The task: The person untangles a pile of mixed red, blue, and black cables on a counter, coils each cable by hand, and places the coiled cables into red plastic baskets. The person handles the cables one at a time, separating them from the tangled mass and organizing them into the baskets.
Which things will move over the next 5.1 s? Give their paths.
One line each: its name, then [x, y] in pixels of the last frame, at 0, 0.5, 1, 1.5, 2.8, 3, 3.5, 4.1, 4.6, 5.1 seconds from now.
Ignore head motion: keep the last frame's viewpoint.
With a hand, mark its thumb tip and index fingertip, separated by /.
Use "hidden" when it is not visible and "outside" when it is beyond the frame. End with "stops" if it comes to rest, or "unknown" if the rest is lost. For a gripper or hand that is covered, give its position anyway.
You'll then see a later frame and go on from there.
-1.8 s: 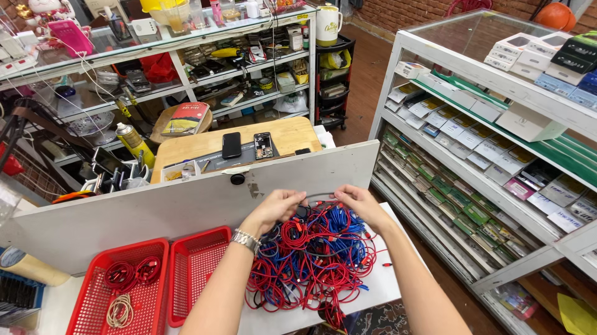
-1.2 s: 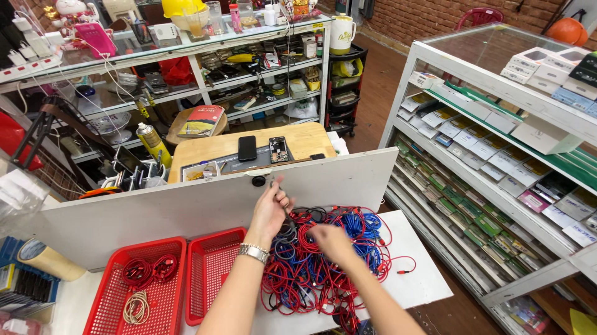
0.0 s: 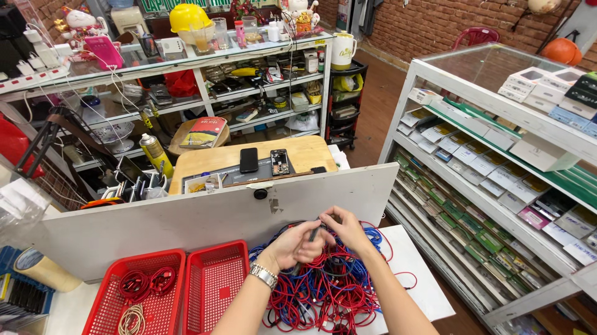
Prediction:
dark gray cable: [315, 231] [313, 224] [287, 201] [317, 217] [331, 240] [318, 223] [338, 247] [320, 229] [341, 238] [351, 239]
left hand: [314, 224]/[326, 243] [298, 212]/[304, 221] [292, 196]/[297, 196] [301, 198]/[305, 209] [325, 231]/[328, 242] [316, 210]/[327, 204] [330, 231]/[334, 241] [322, 215]/[327, 215] [338, 222]/[345, 242] [351, 236]/[350, 235]
right hand: [320, 214]/[320, 215] [328, 220]/[324, 227] [295, 273]/[290, 277] [334, 224]/[324, 229] [389, 217]/[394, 221] [328, 270]/[330, 280] [357, 237]/[351, 235] [331, 254]/[331, 248] [339, 247]/[338, 218] [353, 234]/[353, 232]

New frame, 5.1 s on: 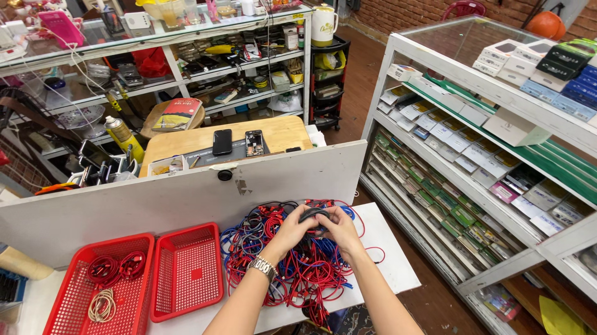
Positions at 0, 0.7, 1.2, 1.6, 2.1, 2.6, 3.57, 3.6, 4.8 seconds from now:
dark gray cable: [315, 221] [272, 226] [194, 245] [119, 292] [112, 301] [106, 303] stops
red cable: hidden hidden hidden hidden hidden hidden [333, 179] [343, 179] [343, 200]
left hand: [315, 218]/[316, 216] [273, 222]/[264, 214] [183, 252]/[185, 245] [108, 309]/[110, 304] [104, 303]/[91, 303] [198, 236]/[202, 232] [258, 215]/[259, 219] [255, 214]/[257, 220] [334, 205]/[335, 201]
right hand: [318, 215]/[319, 214] [284, 229]/[281, 223] [210, 243]/[206, 233] [138, 287]/[138, 279] [132, 297]/[137, 283] [233, 230]/[235, 225] [380, 167]/[373, 169] [391, 164]/[384, 166] [359, 189]/[352, 194]

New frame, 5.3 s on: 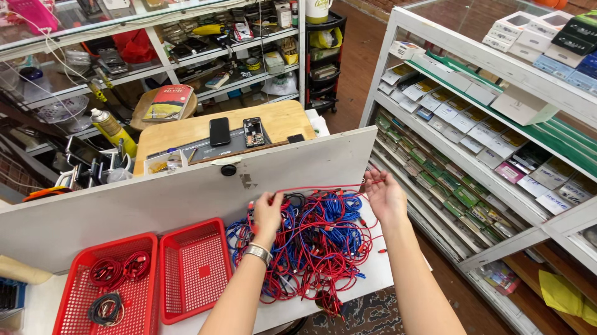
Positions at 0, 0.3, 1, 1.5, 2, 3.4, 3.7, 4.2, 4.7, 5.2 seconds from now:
red cable: [317, 188] [315, 184] [298, 191] [294, 190] [278, 175] [288, 203] [266, 184] [291, 198] [261, 182] [292, 216]
left hand: [281, 193]/[279, 199] [246, 190]/[245, 192] [272, 202]/[282, 191] [297, 199]/[302, 196] [254, 170]/[266, 174] [274, 196]/[277, 216] [238, 169]/[246, 172] [306, 196]/[300, 207] [256, 182]/[264, 189] [288, 199]/[297, 216]
right hand: [389, 172]/[381, 174] [415, 178]/[407, 178] [316, 190]/[310, 196] [308, 184]/[305, 193] [322, 181]/[319, 184] [322, 200]/[319, 210] [326, 217]/[327, 228] [297, 216]/[301, 228] [356, 225]/[351, 223] [372, 191]/[365, 193]

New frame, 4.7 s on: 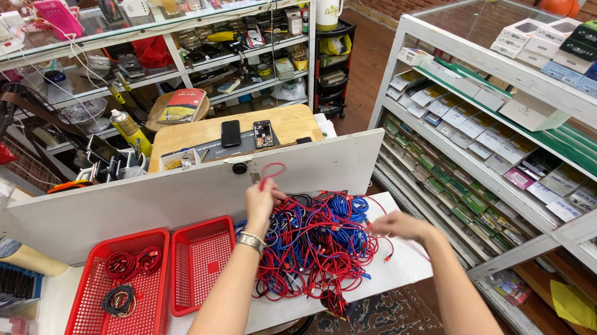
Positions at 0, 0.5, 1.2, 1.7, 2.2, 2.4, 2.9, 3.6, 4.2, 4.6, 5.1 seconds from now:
red cable: [274, 179] [304, 212] [318, 213] [315, 224] [294, 190] [314, 222] [322, 216] [342, 220] [263, 229] [181, 250] [159, 258]
left hand: [270, 179]/[277, 186] [301, 194]/[309, 211] [315, 198]/[319, 217] [327, 215]/[320, 233] [312, 192]/[307, 197] [316, 210]/[315, 232] [317, 210]/[320, 215] [337, 214]/[342, 215] [256, 229]/[253, 225] [165, 251]/[167, 251] [150, 262]/[149, 267]
right hand: [366, 223]/[361, 221] [382, 191]/[376, 192] [355, 193]/[350, 193] [360, 199]/[355, 200] [311, 243]/[304, 239] [326, 216]/[327, 215] [342, 218]/[332, 211] [365, 210]/[346, 226] [272, 224]/[271, 217] [190, 244]/[189, 238] [171, 245]/[173, 242]

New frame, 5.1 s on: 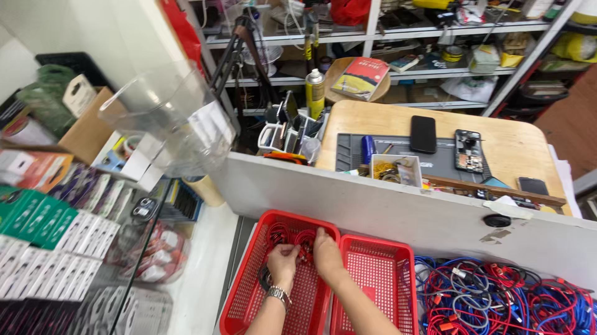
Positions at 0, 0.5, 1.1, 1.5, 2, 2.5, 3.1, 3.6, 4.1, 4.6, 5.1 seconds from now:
black cable: hidden hidden [585, 285] outside outside outside outside outside outside outside outside
left hand: [298, 246]/[294, 248] [380, 241]/[375, 243] [524, 291]/[512, 267] outside/[589, 321] outside [521, 291]/[517, 288] outside [564, 334]/[544, 332] outside outside outside
right hand: [319, 237]/[321, 233] [409, 243]/[411, 236] outside outside outside outside outside outside outside outside outside

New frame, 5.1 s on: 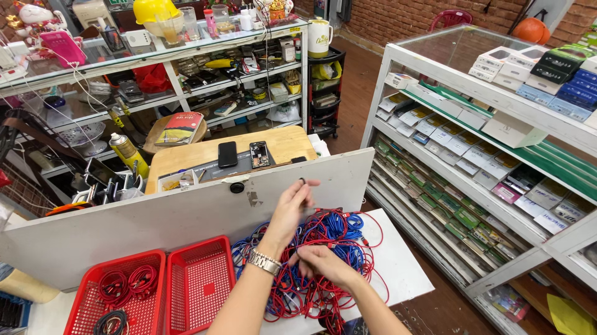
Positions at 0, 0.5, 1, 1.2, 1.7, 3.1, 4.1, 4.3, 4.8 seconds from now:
black cable: [301, 200] [322, 207] [327, 221] [317, 202] [314, 206] [323, 230] [342, 230] [326, 237] [244, 256]
left hand: [306, 185]/[319, 185] [314, 198]/[328, 200] [320, 215]/[331, 232] [314, 196]/[323, 196] [298, 196]/[308, 198] [324, 222]/[329, 231] [338, 233]/[336, 224] [323, 241]/[322, 236] [235, 259]/[229, 255]
right hand: [304, 250]/[299, 265] [339, 221]/[330, 227] [363, 204]/[356, 208] [319, 246]/[310, 256] [341, 226]/[332, 231] [331, 232]/[322, 218] [345, 233]/[345, 220] [339, 236]/[333, 232] [253, 245]/[249, 241]

